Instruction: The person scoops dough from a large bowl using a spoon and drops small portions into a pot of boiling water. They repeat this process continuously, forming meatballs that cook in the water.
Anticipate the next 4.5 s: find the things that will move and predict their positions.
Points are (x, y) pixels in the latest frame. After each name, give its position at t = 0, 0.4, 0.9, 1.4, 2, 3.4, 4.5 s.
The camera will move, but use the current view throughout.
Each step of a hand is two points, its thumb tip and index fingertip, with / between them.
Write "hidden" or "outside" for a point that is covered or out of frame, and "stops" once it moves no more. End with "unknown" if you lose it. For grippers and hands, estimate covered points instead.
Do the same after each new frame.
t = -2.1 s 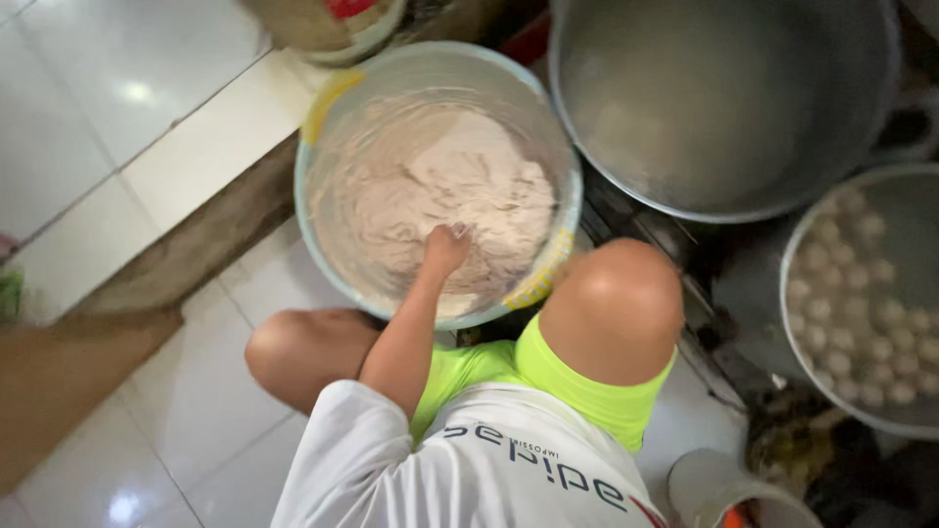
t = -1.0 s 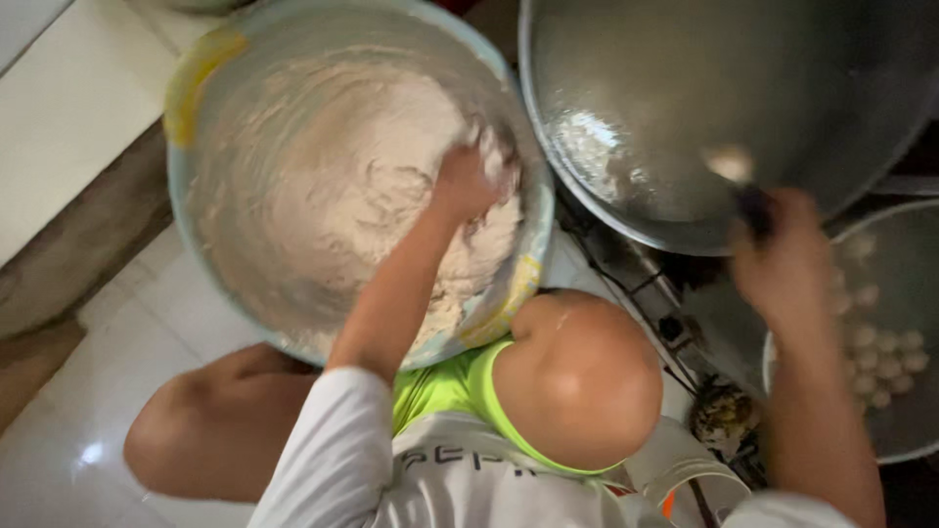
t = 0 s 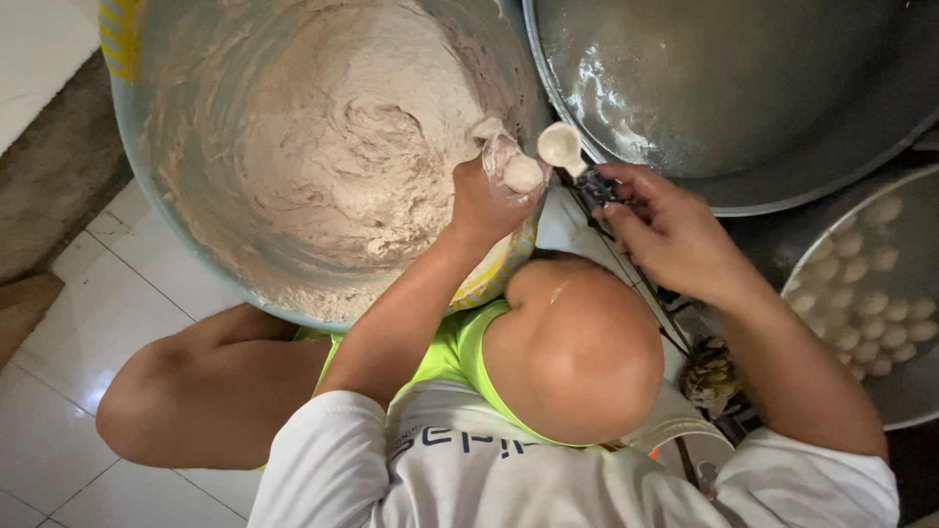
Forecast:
white scoop spoon with black handle: (590, 180) (577, 192) (709, 113) (613, 164) (584, 188) (583, 192) (628, 154)
left hand: (544, 172)/(522, 158) (527, 181)/(503, 168) (524, 163)/(505, 153) (544, 155)/(522, 156) (524, 170)/(503, 158) (524, 178)/(495, 171) (531, 164)/(518, 163)
right hand: (611, 214)/(599, 178) (605, 209)/(585, 187) (716, 138)/(727, 104) (639, 188)/(631, 160) (608, 204)/(590, 177) (604, 209)/(586, 183) (654, 173)/(649, 156)

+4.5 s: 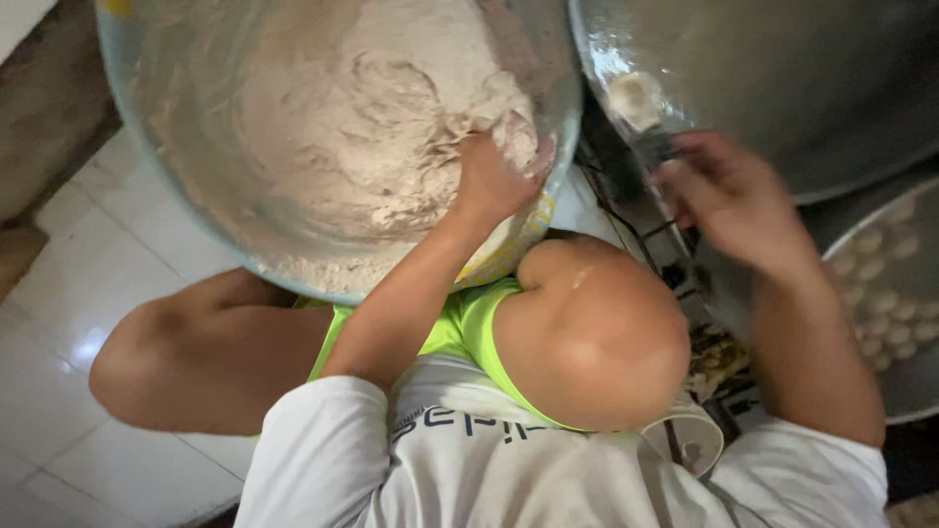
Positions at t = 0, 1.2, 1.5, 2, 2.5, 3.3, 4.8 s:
white scoop spoon with black handle: (651, 144) (749, 106) (670, 138) (595, 180) (710, 95) (676, 128) (613, 167)
pale meatball dough: (384, 106) (391, 94) stops
left hand: (547, 145)/(532, 143) (549, 142)/(534, 145) (562, 143)/(548, 139) (545, 164)/(528, 141) (538, 156)/(519, 133) (569, 142)/(550, 138) (577, 150)/(563, 141)
right hand: (676, 167)/(673, 148) (754, 134)/(771, 100) (690, 164)/(689, 139) (617, 201)/(603, 178) (719, 128)/(716, 92) (703, 155)/(694, 136) (633, 192)/(626, 164)

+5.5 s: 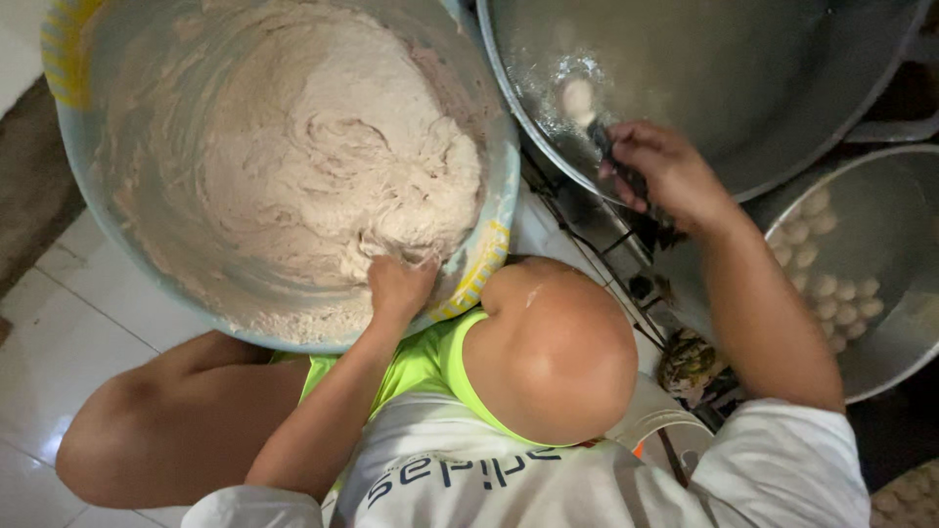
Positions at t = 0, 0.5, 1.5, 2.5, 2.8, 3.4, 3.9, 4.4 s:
white scoop spoon with black handle: (600, 136) (680, 68) (595, 146) (548, 194) (541, 204) (662, 71) (589, 162) (546, 208)
left hand: (442, 245)/(407, 263) (478, 178)/(461, 184) (488, 161)/(460, 173) (515, 181)/(499, 170) (499, 197)/(476, 182) (487, 173)/(483, 176) (505, 162)/(496, 179) (516, 189)/(506, 178)
right hand: (621, 148)/(604, 137) (678, 96)/(692, 73) (611, 173)/(604, 145) (565, 221)/(557, 184) (566, 219)/(547, 200) (670, 99)/(680, 70) (610, 184)/(606, 164) (567, 230)/(555, 198)

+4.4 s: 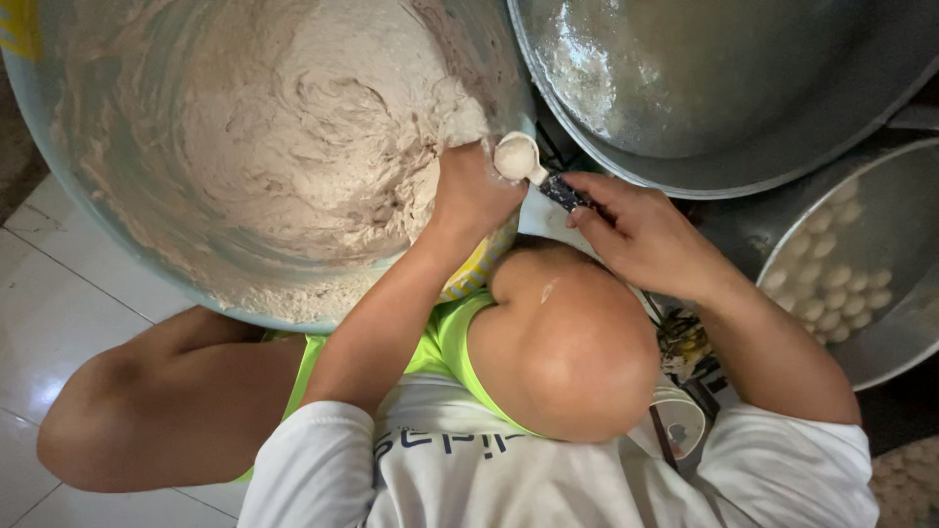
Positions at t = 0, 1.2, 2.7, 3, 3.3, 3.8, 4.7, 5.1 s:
white scoop spoon with black handle: (556, 189) (660, 69) (620, 101) (552, 172) (546, 176) (623, 34) (552, 155) (543, 156)
left hand: (522, 163)/(512, 151) (512, 146)/(493, 150) (504, 141)/(487, 151) (516, 149)/(499, 142) (503, 164)/(472, 142) (449, 118)/(422, 112) (514, 135)/(491, 124) (498, 153)/(471, 132)
right hand: (577, 214)/(565, 178) (656, 112)/(659, 88) (642, 135)/(637, 110) (571, 199)/(563, 166) (568, 195)/(559, 169) (639, 62)/(626, 36) (577, 182)/(571, 148) (572, 178)/(559, 160)

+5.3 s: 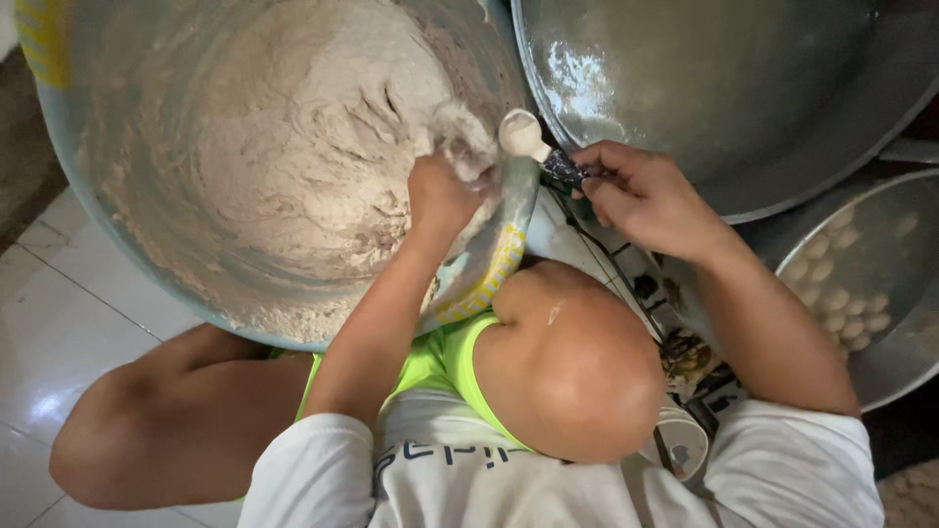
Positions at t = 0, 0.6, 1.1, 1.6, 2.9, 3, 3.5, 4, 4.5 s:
white scoop spoon with black handle: (558, 166) (539, 183) (552, 153) (597, 32) (586, 91) (593, 79) (606, 47) (572, 157) (535, 194)
left hand: (493, 176)/(458, 165) (504, 167)/(486, 153) (469, 153)/(444, 159) (467, 174)/(449, 163) (444, 170)/(435, 167) (437, 163)/(422, 157) (468, 177)/(443, 156) (498, 145)/(482, 152) (504, 175)/(488, 162)
right hand: (589, 186)/(574, 167) (566, 209)/(552, 172) (583, 170)/(568, 146) (616, 65)/(622, 36) (606, 128)/(599, 100) (610, 107)/(606, 76) (627, 82)/(639, 56) (594, 179)/(593, 151) (558, 217)/(543, 180)

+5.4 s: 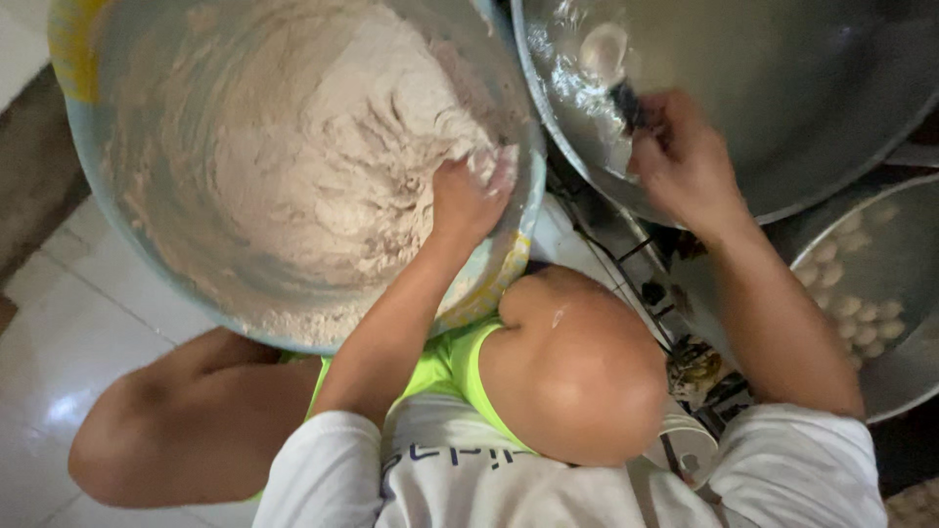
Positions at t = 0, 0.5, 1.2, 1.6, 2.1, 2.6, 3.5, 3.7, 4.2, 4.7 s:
white scoop spoon with black handle: (624, 101) (545, 202) (586, 87) (710, 109) (632, 164) (558, 215) (638, 124) (668, 118) (558, 213) (633, 168)
left hand: (506, 162)/(497, 163) (516, 182)/(503, 168) (457, 169)/(427, 181) (378, 54)/(316, 27) (510, 173)/(498, 166) (524, 195)/(512, 180) (503, 176)/(497, 184) (519, 178)/(502, 190) (530, 195)/(517, 182) (492, 199)/(462, 175)
right hand: (639, 142)/(636, 111) (573, 225)/(554, 190) (606, 124)/(606, 90) (715, 155)/(728, 119) (650, 199)/(652, 167) (578, 242)/(569, 203) (658, 158)/(664, 125) (672, 156)/(678, 126) (586, 238)/(575, 210) (661, 191)/(643, 170)

